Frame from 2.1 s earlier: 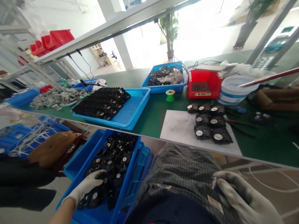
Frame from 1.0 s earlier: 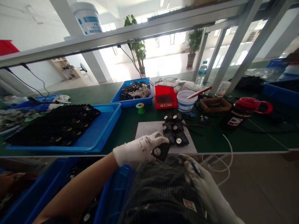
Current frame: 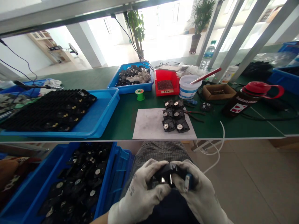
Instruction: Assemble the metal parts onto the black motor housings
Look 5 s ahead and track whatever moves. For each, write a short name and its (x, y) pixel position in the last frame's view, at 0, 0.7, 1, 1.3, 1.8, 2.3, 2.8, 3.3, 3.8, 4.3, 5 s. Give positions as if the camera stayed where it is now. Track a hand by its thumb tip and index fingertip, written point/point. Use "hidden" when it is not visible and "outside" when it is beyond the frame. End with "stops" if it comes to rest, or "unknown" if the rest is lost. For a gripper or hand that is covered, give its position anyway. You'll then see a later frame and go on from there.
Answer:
black motor housing with silver disc: (167, 174) (165, 168) (166, 164) (165, 163) (167, 158) (162, 165) (161, 169) (158, 168) (158, 173) stops
small blue tool with metal tip: (189, 182) (181, 177) (179, 167) (187, 163) (183, 158) (177, 166) (176, 168) (184, 161) (181, 176) stops
left hand: (170, 184)/(172, 168) (166, 168)/(168, 163) (163, 159)/(165, 155) (161, 159)/(165, 156) (165, 166)/(165, 150) (163, 166)/(166, 156) (173, 174)/(170, 159) (163, 171)/(162, 155) (162, 178)/(164, 158) (161, 180)/(165, 160) (160, 180)/(164, 159)
right hand: (170, 172)/(171, 167) (169, 168)/(169, 165) (167, 166)/(166, 156) (173, 164)/(171, 156) (172, 158)/(169, 157) (167, 168)/(166, 161) (163, 171)/(163, 162) (178, 158)/(176, 162) (170, 171)/(171, 174) (169, 171)/(169, 174) (168, 171)/(168, 174)

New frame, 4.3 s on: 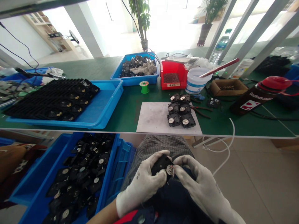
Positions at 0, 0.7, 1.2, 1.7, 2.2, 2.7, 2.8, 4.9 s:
small blue tool with metal tip: (185, 171) (185, 172) (185, 172) (184, 173) (184, 172) (192, 176) (188, 170) hidden
right hand: (174, 166)/(174, 168) (173, 166)/(173, 169) (174, 167)/(173, 169) (175, 169)/(173, 170) (175, 169)/(173, 170) (184, 154)/(185, 171) (178, 161)/(184, 174) (168, 164)/(178, 173)

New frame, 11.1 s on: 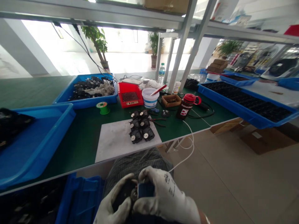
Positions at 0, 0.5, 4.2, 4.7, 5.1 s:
black motor housing with silver disc: (126, 193) (128, 195) outside hidden hidden
small blue tool with metal tip: (146, 190) (148, 189) hidden hidden (154, 180)
left hand: (132, 191)/(131, 176) (130, 197)/(132, 176) outside outside unknown
right hand: (138, 201)/(141, 184) (142, 186)/(138, 189) unknown

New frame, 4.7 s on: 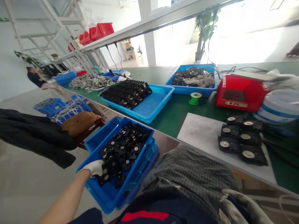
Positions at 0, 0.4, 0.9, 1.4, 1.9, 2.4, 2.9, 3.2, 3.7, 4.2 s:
black motor housing with silver disc: (228, 145) (228, 145) (228, 145) (223, 172) (218, 193) (213, 185) (216, 188) (215, 186) (215, 183) (220, 192)
small blue tool with metal tip: hidden (241, 211) outside (265, 197) (251, 218) (233, 206) (229, 204) (243, 198) (237, 204) (241, 222)

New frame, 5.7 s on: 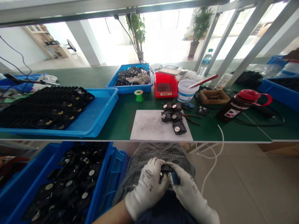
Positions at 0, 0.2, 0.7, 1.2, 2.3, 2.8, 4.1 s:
black motor housing with silver disc: (165, 171) (164, 173) (161, 172) (161, 161) (159, 174) (159, 173) (160, 167)
small blue tool with metal tip: (174, 179) (173, 180) (168, 176) (177, 167) (173, 175) (176, 166) (173, 168)
left hand: (163, 174)/(166, 167) (162, 176)/(166, 170) (164, 175)/(165, 169) (161, 159)/(162, 151) (158, 182)/(164, 161) (160, 179)/(164, 159) (162, 173)/(163, 162)
right hand: (172, 174)/(165, 164) (171, 179)/(165, 168) (168, 180)/(162, 170) (169, 168)/(167, 163) (168, 166)/(167, 172) (164, 169)/(167, 159) (167, 169)/(166, 156)

